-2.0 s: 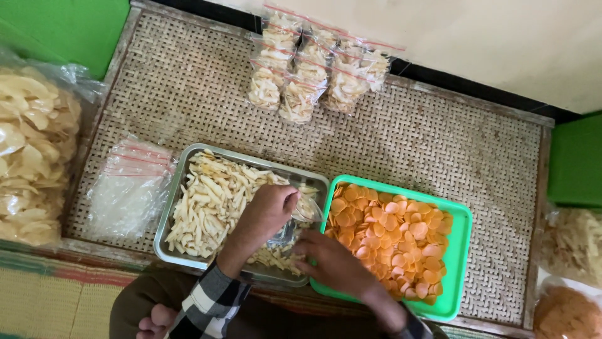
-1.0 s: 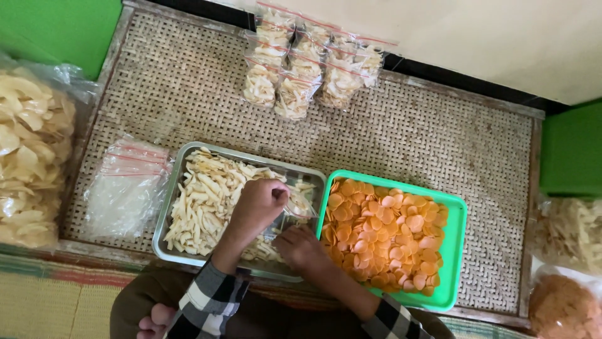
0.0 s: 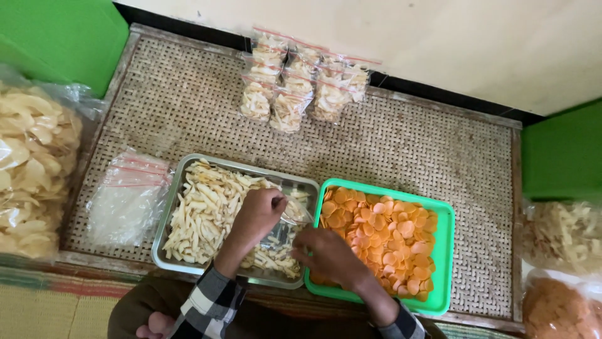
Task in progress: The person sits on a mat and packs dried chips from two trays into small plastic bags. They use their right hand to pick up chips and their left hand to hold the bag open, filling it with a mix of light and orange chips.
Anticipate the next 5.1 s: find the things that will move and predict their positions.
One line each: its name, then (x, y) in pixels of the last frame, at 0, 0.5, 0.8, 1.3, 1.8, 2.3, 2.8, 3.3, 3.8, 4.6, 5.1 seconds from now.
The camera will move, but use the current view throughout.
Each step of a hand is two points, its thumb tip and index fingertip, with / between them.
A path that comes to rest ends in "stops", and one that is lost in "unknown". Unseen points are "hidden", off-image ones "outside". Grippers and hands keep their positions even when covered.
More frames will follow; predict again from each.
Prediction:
left hand: (287, 204)/(288, 208) (288, 201)/(288, 206) (287, 200)/(285, 211) (286, 200)/(286, 207) (290, 203)/(290, 210) (289, 202)/(288, 211) (287, 203)/(282, 215) (284, 204)/(278, 215) (279, 195)/(282, 189) (280, 198)/(278, 204) (281, 199)/(282, 201)
right hand: (291, 253)/(295, 253) (272, 261)/(264, 246) (273, 258)/(268, 254) (276, 251)/(274, 255) (296, 214)/(300, 208) (306, 205)/(309, 203) (291, 215)/(292, 209) (294, 214)/(297, 204) (292, 253)/(276, 240) (276, 255)/(278, 254) (274, 259)/(273, 259)

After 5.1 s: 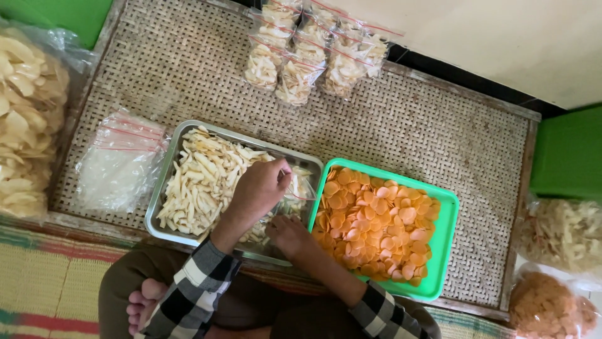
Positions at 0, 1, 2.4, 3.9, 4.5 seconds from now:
left hand: (291, 179)/(290, 180) (294, 179)/(292, 180) (296, 182)/(297, 189) (294, 183)/(294, 196) (291, 182)/(289, 186)
right hand: (276, 237)/(274, 238) (283, 234)/(277, 239) (302, 193)/(305, 190) (306, 190)/(307, 188) (287, 243)/(290, 231)

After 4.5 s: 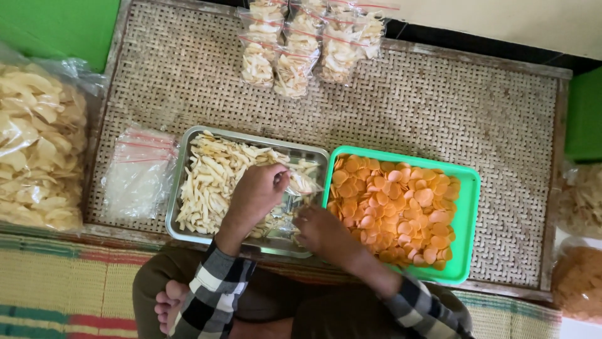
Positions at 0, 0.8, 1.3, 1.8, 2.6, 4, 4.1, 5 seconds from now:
right hand: (295, 239)/(297, 227) (283, 222)/(284, 222) (303, 196)/(306, 192) (306, 188)/(304, 186) (296, 218)/(293, 207) (307, 195)/(309, 185) (306, 193)/(307, 184) (304, 189)/(301, 182)

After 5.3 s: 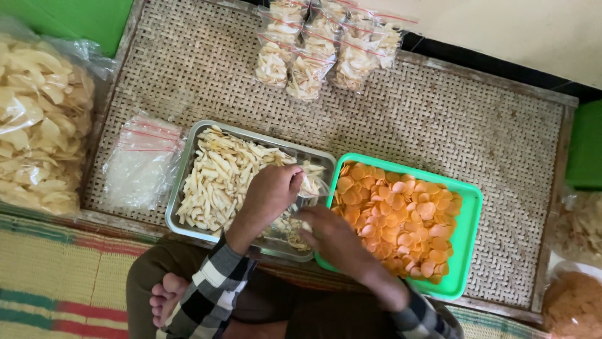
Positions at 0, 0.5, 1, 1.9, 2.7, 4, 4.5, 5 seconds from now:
right hand: (298, 232)/(293, 217) (278, 228)/(275, 226) (298, 234)/(290, 226) (315, 189)/(316, 188) (326, 197)/(329, 192) (300, 224)/(298, 222) (297, 231)/(293, 225) (316, 194)/(314, 189)

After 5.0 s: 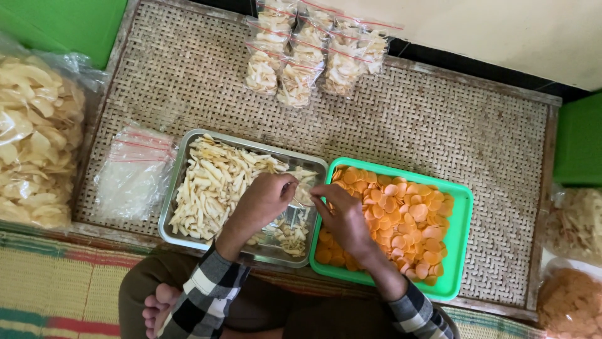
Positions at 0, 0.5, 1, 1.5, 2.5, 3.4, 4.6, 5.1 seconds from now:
small clear zip bag of pale chips: (303, 191) (303, 192) (302, 192) (298, 186) (287, 183) (299, 196) (301, 186) (300, 188)
left hand: (297, 188)/(299, 192) (298, 189)/(299, 194) (297, 189)/(299, 192) (285, 177)/(285, 190) (274, 180)/(276, 183) (292, 191)/(296, 202) (291, 180)/(290, 189) (289, 185)/(286, 195)
right hand: (310, 199)/(307, 193) (311, 198)/(308, 194) (308, 199)/(307, 190) (304, 231)/(301, 221) (303, 232)/(295, 230) (305, 202)/(306, 202) (281, 231)/(278, 226) (288, 232)/(291, 236)

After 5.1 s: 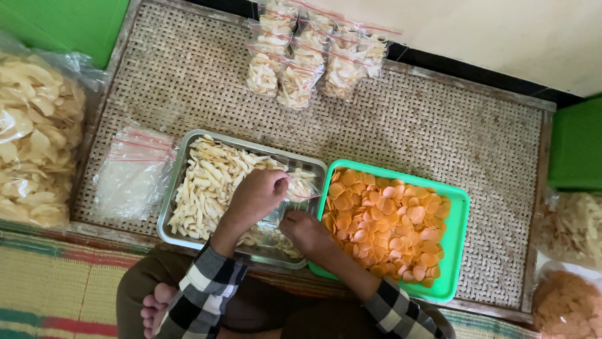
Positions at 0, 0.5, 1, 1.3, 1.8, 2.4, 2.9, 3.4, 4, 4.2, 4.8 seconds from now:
left hand: (289, 184)/(286, 195) (289, 187)/(293, 189) (288, 183)/(288, 186) (289, 183)/(291, 185) (293, 183)/(294, 185) (291, 185)/(291, 188) (292, 191)/(293, 187) (293, 194)/(295, 186) (292, 193)/(295, 187) stops
right hand: (287, 231)/(290, 235) (311, 194)/(317, 187) (309, 224)/(302, 215) (302, 226)/(297, 218) (289, 241)/(292, 228) (288, 236)/(288, 233) (309, 197)/(311, 190) (306, 197)/(306, 195) (304, 198)/(306, 194) (309, 199)/(315, 190) (279, 242)/(281, 225)

